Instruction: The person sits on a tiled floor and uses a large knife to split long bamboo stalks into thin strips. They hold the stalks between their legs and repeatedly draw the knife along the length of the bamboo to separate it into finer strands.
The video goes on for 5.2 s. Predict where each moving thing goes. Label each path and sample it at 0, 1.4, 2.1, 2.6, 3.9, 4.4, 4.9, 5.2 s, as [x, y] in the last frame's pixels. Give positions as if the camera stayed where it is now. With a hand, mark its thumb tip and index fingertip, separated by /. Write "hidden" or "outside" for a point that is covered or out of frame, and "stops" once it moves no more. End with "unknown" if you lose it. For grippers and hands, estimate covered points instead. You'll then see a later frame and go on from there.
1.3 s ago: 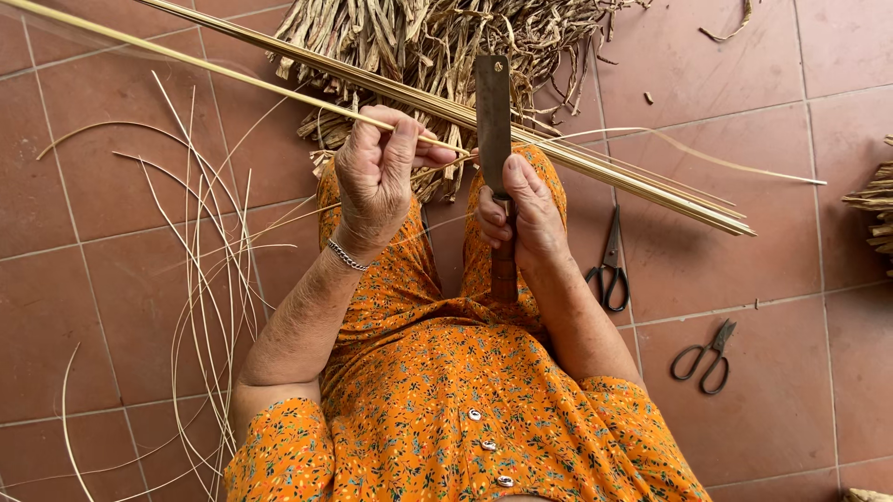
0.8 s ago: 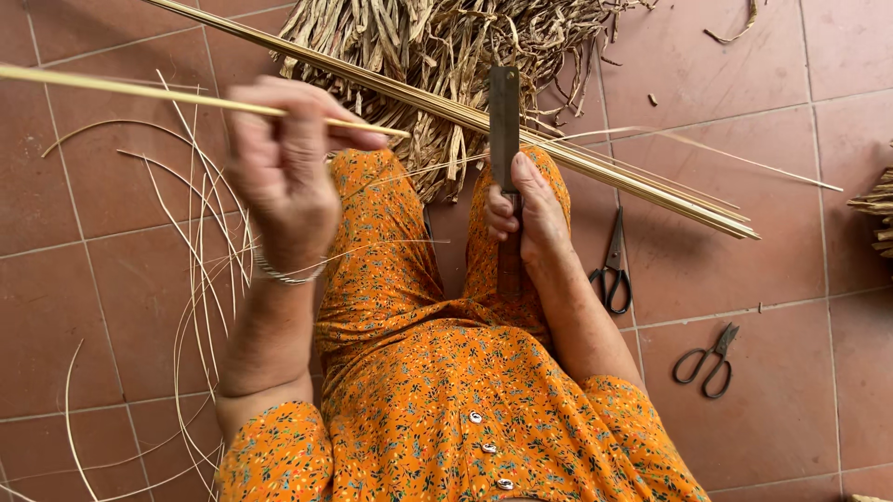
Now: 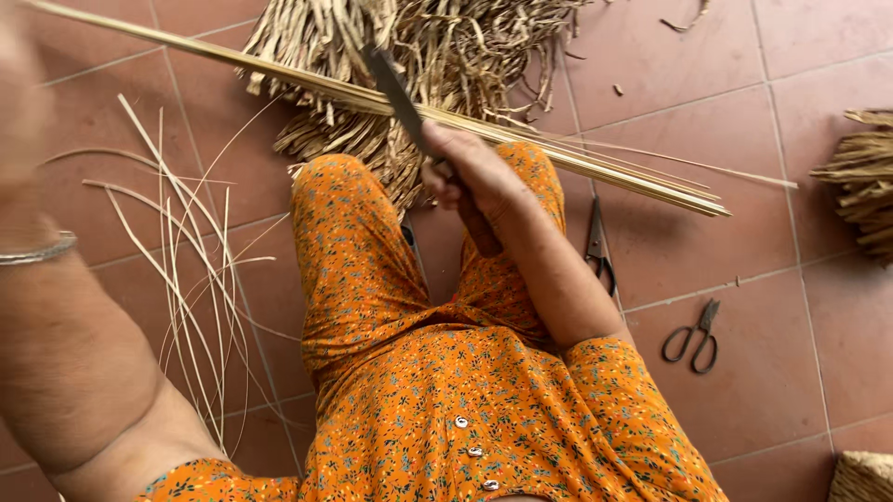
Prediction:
large knife with wooden handle: [431, 151] [376, 160] [386, 117] [502, 231] [500, 240] [496, 238] stops
long thin bamboo strip: hidden [390, 175] [289, 177] [267, 249] [269, 253] stops
left hand: [118, 17]/[130, 11] [303, 188]/[288, 150] [472, 152]/[470, 135] [453, 218]/[453, 214] [456, 223]/[452, 225] stops
right hand: [438, 119]/[417, 138] [360, 145]/[355, 161] [409, 153]/[396, 153] [528, 229]/[467, 203] [529, 229]/[470, 211] [522, 229]/[470, 211] [522, 224]/[470, 212] [517, 216]/[465, 214]

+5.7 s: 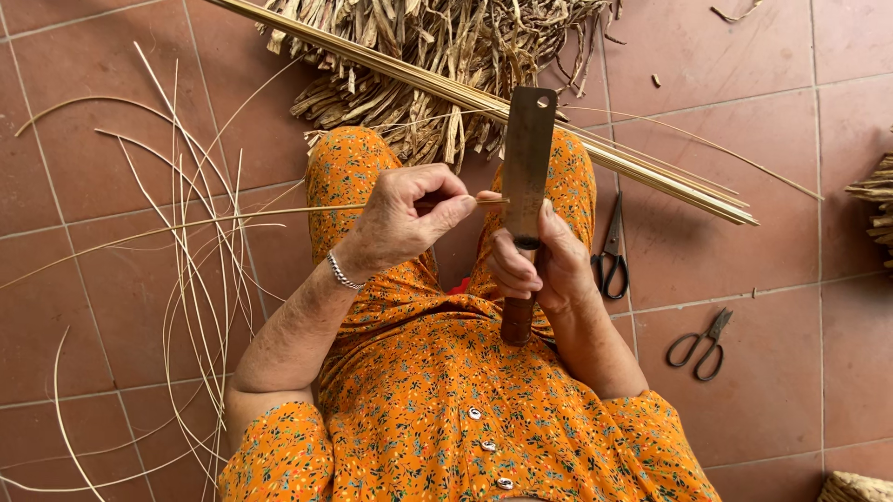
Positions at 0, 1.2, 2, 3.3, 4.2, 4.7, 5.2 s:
large knife with wooden handle: [523, 212] [558, 106] [557, 132] [517, 128] [532, 120] [512, 140] [496, 270]
long thin bamboo strip: [286, 212] [311, 164] [315, 178] [307, 158] [299, 169] [307, 175] [432, 228]
left hand: [471, 205]/[463, 208] [532, 111]/[502, 120] [506, 131]/[491, 139] [465, 141]/[455, 151] [473, 136]/[465, 146] [481, 148]/[475, 152] [421, 233]/[418, 218]
right hand: [551, 201]/[484, 191] [585, 110]/[541, 149] [588, 123]/[522, 127] [546, 127]/[476, 135] [563, 106]/[476, 123] [544, 132]/[481, 139] [501, 236]/[460, 240]

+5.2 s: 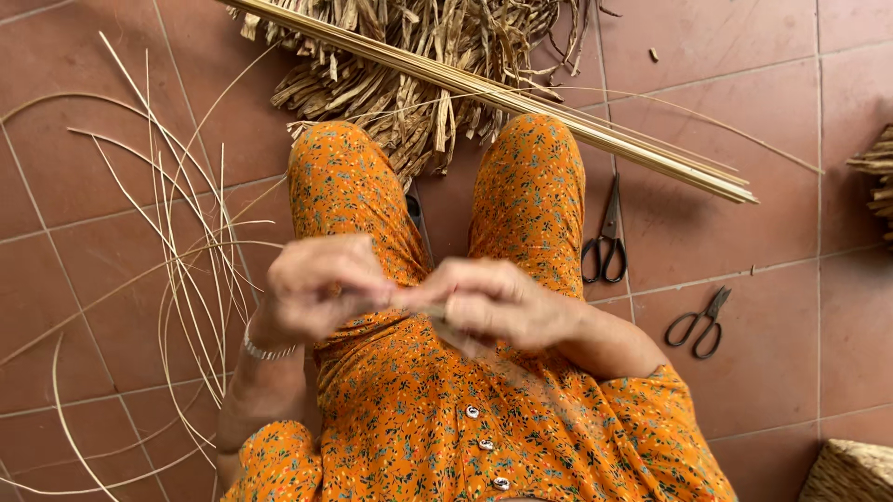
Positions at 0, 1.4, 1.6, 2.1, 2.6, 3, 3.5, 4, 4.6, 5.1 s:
large knife with wooden handle: [453, 332] [499, 161] [513, 128] [484, 52] [460, 29] [474, 36] [516, 46] [425, 112] [429, 122] [404, 158]
long thin bamboo strip: [398, 300] [366, 258] [343, 232] [331, 199] [328, 172] [304, 121] [329, 58] [417, 93] [414, 113] [405, 145]
left hand: [388, 306]/[385, 293] [367, 266]/[361, 262] [343, 244]/[343, 237] [324, 207]/[325, 203] [316, 183]/[317, 176] [295, 126]/[297, 125] [296, 95]/[303, 97] [388, 120]/[386, 119] [362, 143]/[358, 146] [367, 156]/[361, 158]
right hand: [456, 305]/[424, 304] [536, 167]/[471, 166] [547, 127]/[482, 130] [511, 33]/[476, 45] outside/[440, 6] [494, 5]/[400, 5] [545, 19]/outside [449, 92]/[410, 103] [451, 106]/[381, 117] [434, 145]/[367, 148]

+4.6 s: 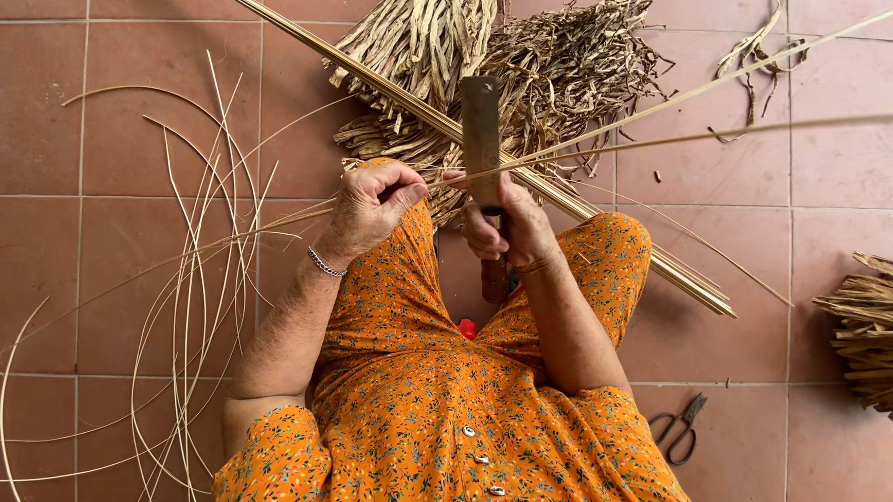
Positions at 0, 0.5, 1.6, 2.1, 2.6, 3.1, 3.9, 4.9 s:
large knife with wooden handle: [486, 184] [463, 204] hidden [555, 258] [532, 165] [553, 128] [577, 106] [457, 143]
long thin bamboo strip: [474, 176] [464, 196] [222, 339] [433, 311] [405, 237] [368, 202] [351, 178] [438, 127]
left hand: [426, 188]/[422, 190] [432, 197]/[425, 198] [395, 394]/[379, 369] [333, 264]/[331, 258] [336, 227]/[334, 225] [326, 202]/[326, 202] [330, 184]/[324, 183] [402, 131]/[394, 130]
right hand: [506, 177]/[449, 173] [490, 200]/[435, 191] outside/[452, 497] [585, 270]/[510, 274] [558, 159]/[505, 161] [576, 111]/[530, 112] [602, 74]/[560, 72] [468, 128]/[441, 134]

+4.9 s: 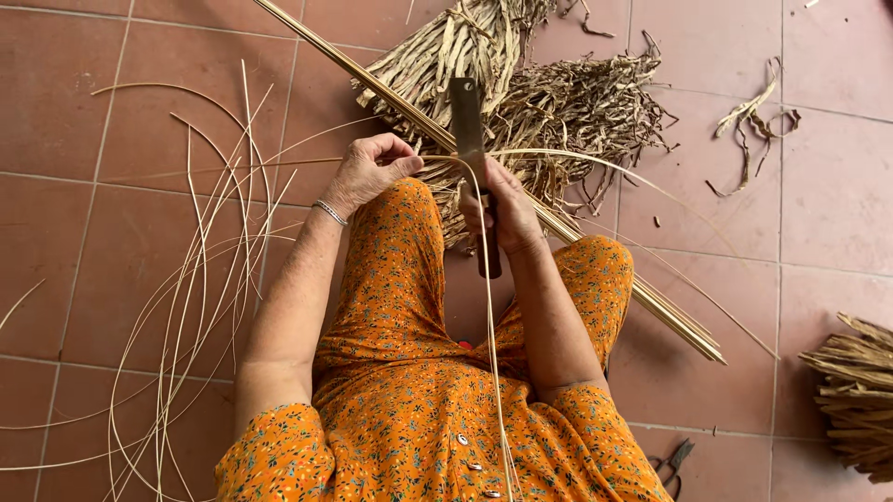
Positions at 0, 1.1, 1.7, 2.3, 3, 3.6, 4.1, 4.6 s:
large knife with wooden handle: [476, 174] [514, 174] [512, 156] [399, 401] [565, 266] [594, 178] [599, 154] [599, 146]
long thin bamboo strip: [460, 159] [452, 149] [530, 127] [546, 358] [462, 291] [482, 181] [485, 148] [512, 136]
left hand: [428, 160]/[420, 158] [418, 144]/[415, 139] [479, 129]/[476, 126] [392, 382]/[382, 358] [320, 207]/[314, 200] [364, 183]/[360, 179] [353, 170]/[342, 169] [350, 173]/[350, 170]
right hand: [487, 163]/[463, 165] [522, 120]/[489, 125] [533, 137]/[494, 127] [485, 383]/[420, 381] [605, 285]/[544, 284] [627, 175]/[579, 160] [625, 143]/[590, 136] [630, 118]/[602, 122]

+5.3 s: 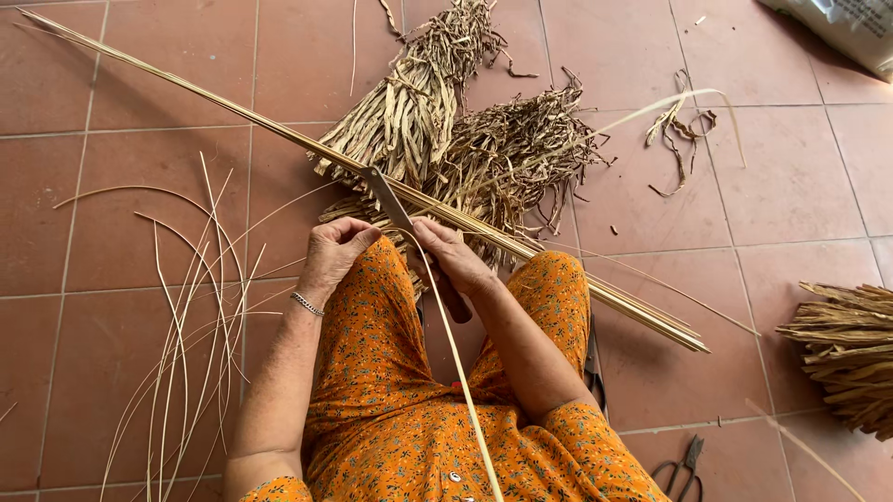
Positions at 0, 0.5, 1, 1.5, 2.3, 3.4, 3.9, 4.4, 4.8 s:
large knife with wooden handle: [414, 241] [419, 230] [441, 211] [446, 205] [418, 218] [408, 276] [391, 310] [385, 272] [448, 218]
long thin bamboo strip: [419, 248] [416, 236] [455, 172] [462, 167] [462, 155] [474, 135] [439, 133] [334, 113] [304, 168]
left hand: [381, 229]/[381, 228] [389, 215]/[384, 218] [380, 206]/[382, 204] [367, 208]/[367, 211] [397, 188]/[397, 195] [440, 153]/[436, 164] [430, 124]/[430, 137] [291, 111]/[294, 117] [206, 237]/[208, 232]
right hand: [417, 226]/[396, 227] [419, 204]/[400, 217] [438, 168]/[406, 171] [443, 157]/[413, 165] [422, 189]/[395, 193] [399, 225]/[375, 235] [365, 260]/[357, 281] [392, 259]/[365, 271] [464, 199]/[424, 199]

